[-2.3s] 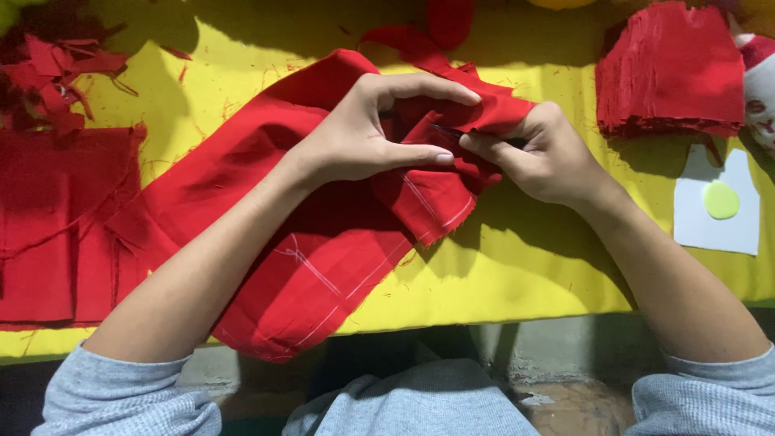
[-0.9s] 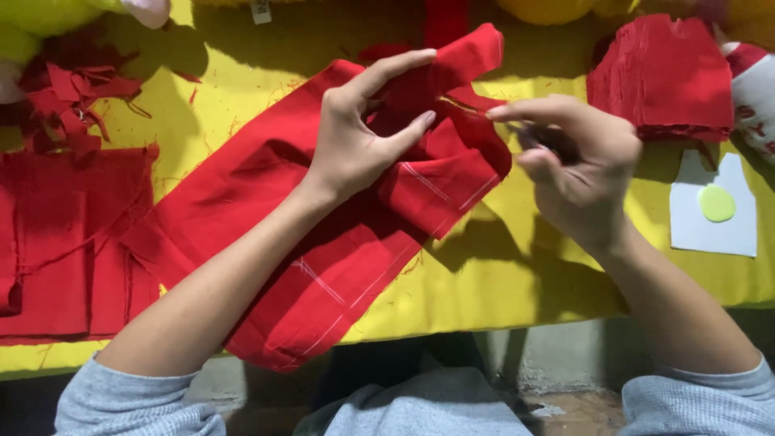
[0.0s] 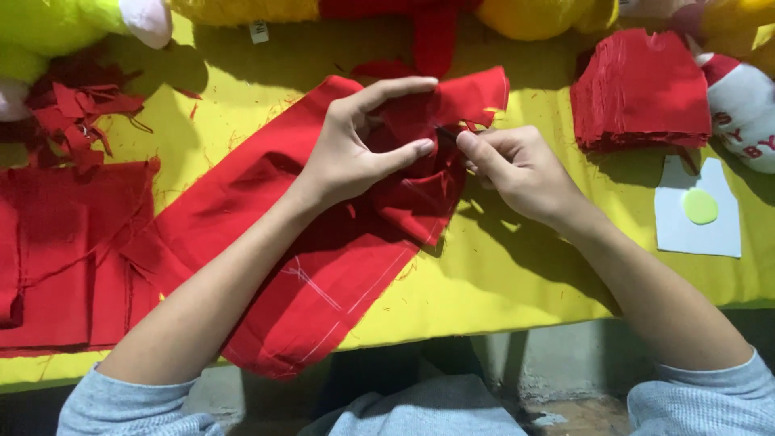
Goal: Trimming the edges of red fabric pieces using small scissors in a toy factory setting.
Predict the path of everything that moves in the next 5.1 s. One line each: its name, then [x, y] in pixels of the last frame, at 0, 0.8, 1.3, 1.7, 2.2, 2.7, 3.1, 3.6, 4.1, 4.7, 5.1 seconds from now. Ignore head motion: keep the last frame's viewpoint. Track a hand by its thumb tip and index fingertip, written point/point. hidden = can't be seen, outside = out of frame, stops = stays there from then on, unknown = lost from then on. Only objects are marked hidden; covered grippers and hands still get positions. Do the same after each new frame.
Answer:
small thread snips: [453, 133] [449, 148] [447, 152] [447, 158] [452, 155] [453, 156] [449, 161] [444, 161] stops
small vest-shaped red fabric piece: [446, 103] [454, 121] [453, 124] [455, 132] [454, 131] [453, 134] [453, 141] [455, 142] [456, 142] [462, 141] [463, 141]
left hand: [435, 146]/[433, 83] [432, 161]/[440, 98] [430, 162]/[441, 95] [429, 172]/[443, 106] [430, 171]/[446, 106] [429, 173]/[445, 107] [429, 177]/[446, 112] [428, 182]/[449, 115] stops
right hand: [460, 137]/[488, 181] [455, 151]/[501, 185] [456, 159]/[455, 187] [462, 150]/[465, 183] [459, 157]/[477, 182] [459, 159]/[455, 162] [457, 162]/[460, 167] [450, 163]/[431, 144] [449, 163]/[452, 177] [448, 161]/[438, 163] [444, 164]/[431, 158]

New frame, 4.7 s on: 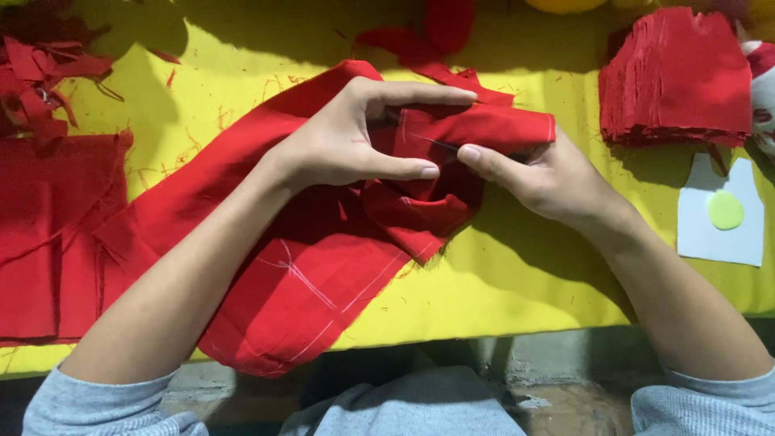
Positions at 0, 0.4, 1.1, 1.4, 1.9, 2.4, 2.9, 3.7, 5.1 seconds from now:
small thread snips: [453, 149] [449, 151] [447, 149] [447, 147] [449, 143] [478, 110] [457, 129] [445, 142] [521, 78]
small vest-shaped red fabric piece: [478, 127] [479, 128] [484, 126] [486, 126] [486, 112] [465, 80] [478, 89] [494, 103] [498, 54]
left hand: [439, 174]/[468, 96] [440, 177]/[469, 100] [439, 184]/[470, 98] [439, 184]/[471, 96] [437, 182]/[467, 84] [419, 105]/[404, 38] [432, 125]/[432, 60] [441, 155]/[453, 83] [472, 193]/[476, 71]
right hand: [460, 149]/[447, 150] [455, 152]/[440, 143] [455, 150]/[442, 144] [457, 148]/[447, 145] [461, 145]/[450, 133] [487, 113]/[508, 162] [465, 135]/[493, 173] [454, 147]/[444, 151] [506, 94]/[492, 103]

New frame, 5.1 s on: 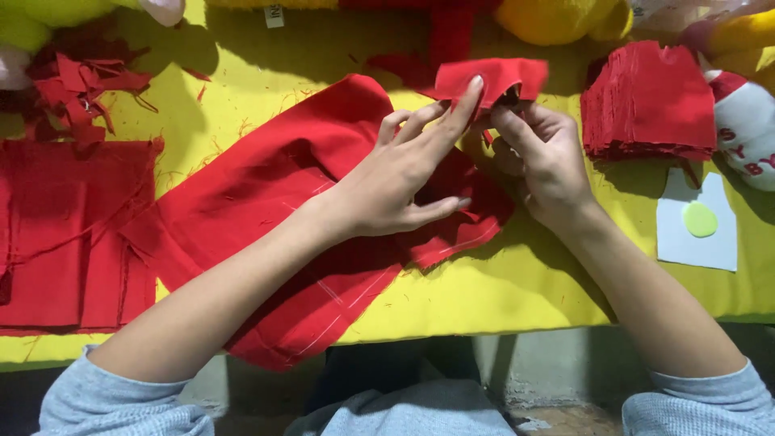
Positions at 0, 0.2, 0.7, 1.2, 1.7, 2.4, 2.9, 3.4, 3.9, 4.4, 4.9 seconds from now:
small thread snips: [511, 99] [522, 105] [558, 92] [544, 115] [562, 79] [516, 105] [494, 110] [499, 107] [477, 136] [479, 154] [474, 166]
small vest-shaped red fabric piece: [490, 79] [510, 66] [480, 84] [484, 148] [461, 149] [441, 155] [435, 143] [438, 150] [408, 163] [419, 179] [419, 189]
left hand: [469, 199]/[472, 91] [473, 197]/[473, 92] [475, 208]/[494, 132] [445, 127]/[448, 47] [454, 157]/[447, 154] [456, 138]/[457, 117] [424, 107]/[424, 87] [438, 134]/[450, 115] [427, 147]/[433, 119] [439, 159]/[453, 131] [441, 179]/[458, 145]
right hand: [498, 113]/[486, 121] [521, 98]/[506, 116] [518, 93]/[536, 130] [511, 135]/[502, 126] [513, 109]/[528, 69] [467, 133]/[484, 87] [457, 127]/[465, 94] [472, 115]/[475, 90] [488, 134]/[483, 173] [489, 150]/[500, 187] [478, 168]/[475, 189]

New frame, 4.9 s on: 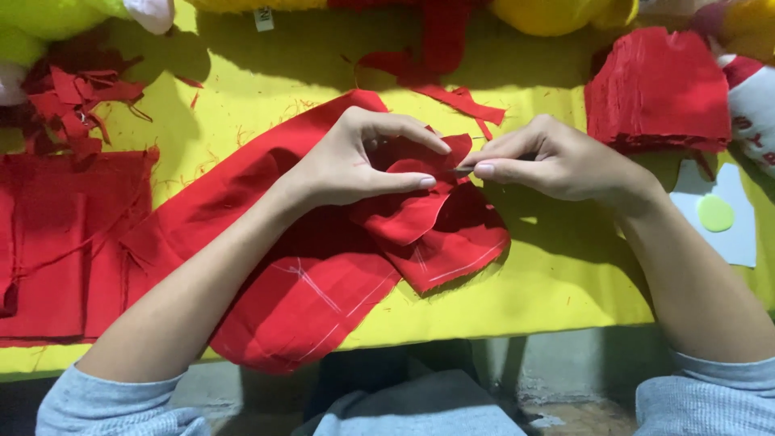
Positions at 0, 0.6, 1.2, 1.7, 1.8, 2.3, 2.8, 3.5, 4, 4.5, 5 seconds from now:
small thread snips: [469, 167] [472, 144] [463, 133] [465, 124] [466, 129] [459, 175] [455, 170] [454, 171] [476, 130] [466, 121] [479, 129]
small vest-shaped red fabric piece: [412, 194] [415, 173] [412, 165] [415, 167] [410, 162] [394, 196] [397, 197] [395, 200] [411, 173] [410, 165] [400, 115]
left hand: [434, 182]/[449, 147] [427, 145]/[436, 99] [422, 125]/[403, 72] [427, 135]/[428, 114] [425, 136]/[422, 109] [422, 192]/[436, 149] [425, 191]/[441, 152] [424, 192]/[441, 152] [429, 136]/[414, 73] [422, 124]/[410, 94] [406, 104]/[362, 28]
right hand: [473, 169]/[471, 190] [482, 147]/[476, 169] [468, 145]/[447, 128] [477, 131]/[459, 129] [475, 132]/[457, 135] [470, 173]/[460, 196] [464, 173]/[496, 204] [462, 171]/[478, 207] [479, 122]/[478, 162] [477, 122]/[456, 142] [459, 142]/[441, 135]

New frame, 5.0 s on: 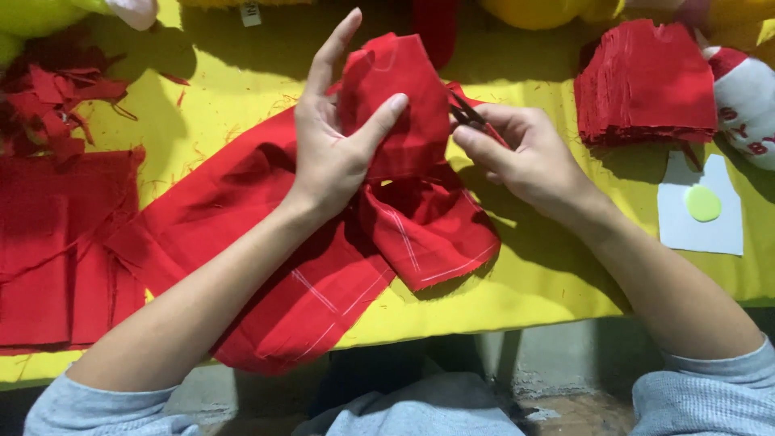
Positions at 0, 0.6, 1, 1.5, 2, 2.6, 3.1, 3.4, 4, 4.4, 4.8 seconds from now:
small thread snips: [475, 121] [521, 105] [505, 106] [499, 121] [505, 98] [508, 111] [485, 115] [469, 121] [459, 143] stops
small vest-shaped red fabric piece: [395, 107] [449, 146] [459, 156] [441, 165] [420, 156] [429, 164] [411, 151] [398, 142] [400, 136] stops
left hand: [401, 96]/[355, 18] [399, 95]/[413, 50] [441, 153]/[409, 152] [445, 143]/[460, 138] [431, 132]/[402, 69] [446, 151]/[446, 142] [430, 128]/[413, 117] [423, 122]/[371, 82] [436, 133]/[383, 77] stops
right hand: [455, 134]/[436, 128] [500, 139]/[496, 136] [501, 119]/[479, 150] [460, 142]/[449, 124] [455, 118]/[463, 90] [461, 131]/[469, 106] [468, 133]/[455, 122] [478, 132]/[481, 170] [464, 149]/[453, 135] stops

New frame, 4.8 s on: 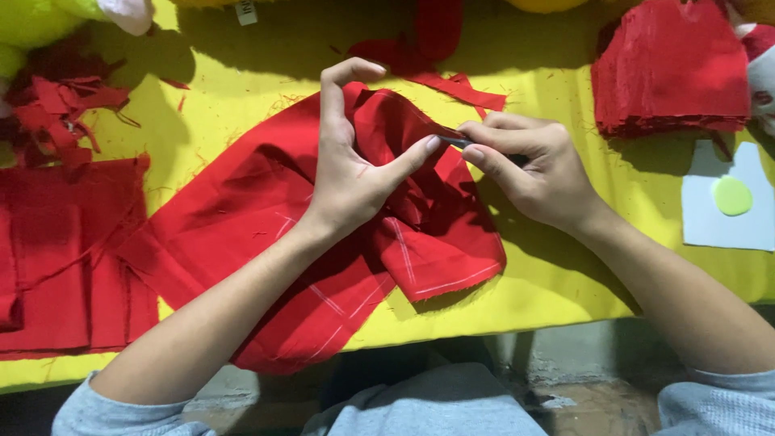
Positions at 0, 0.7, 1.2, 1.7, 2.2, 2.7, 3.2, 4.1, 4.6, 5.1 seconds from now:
left hand: [434, 135]/[380, 72] [432, 134]/[378, 74] [430, 133]/[378, 75] [433, 133]/[379, 78] [432, 134]/[378, 79] [433, 136]/[380, 82] [435, 136]/[382, 85] [438, 140]/[386, 89] [440, 141]/[390, 89] [441, 146]/[395, 91]

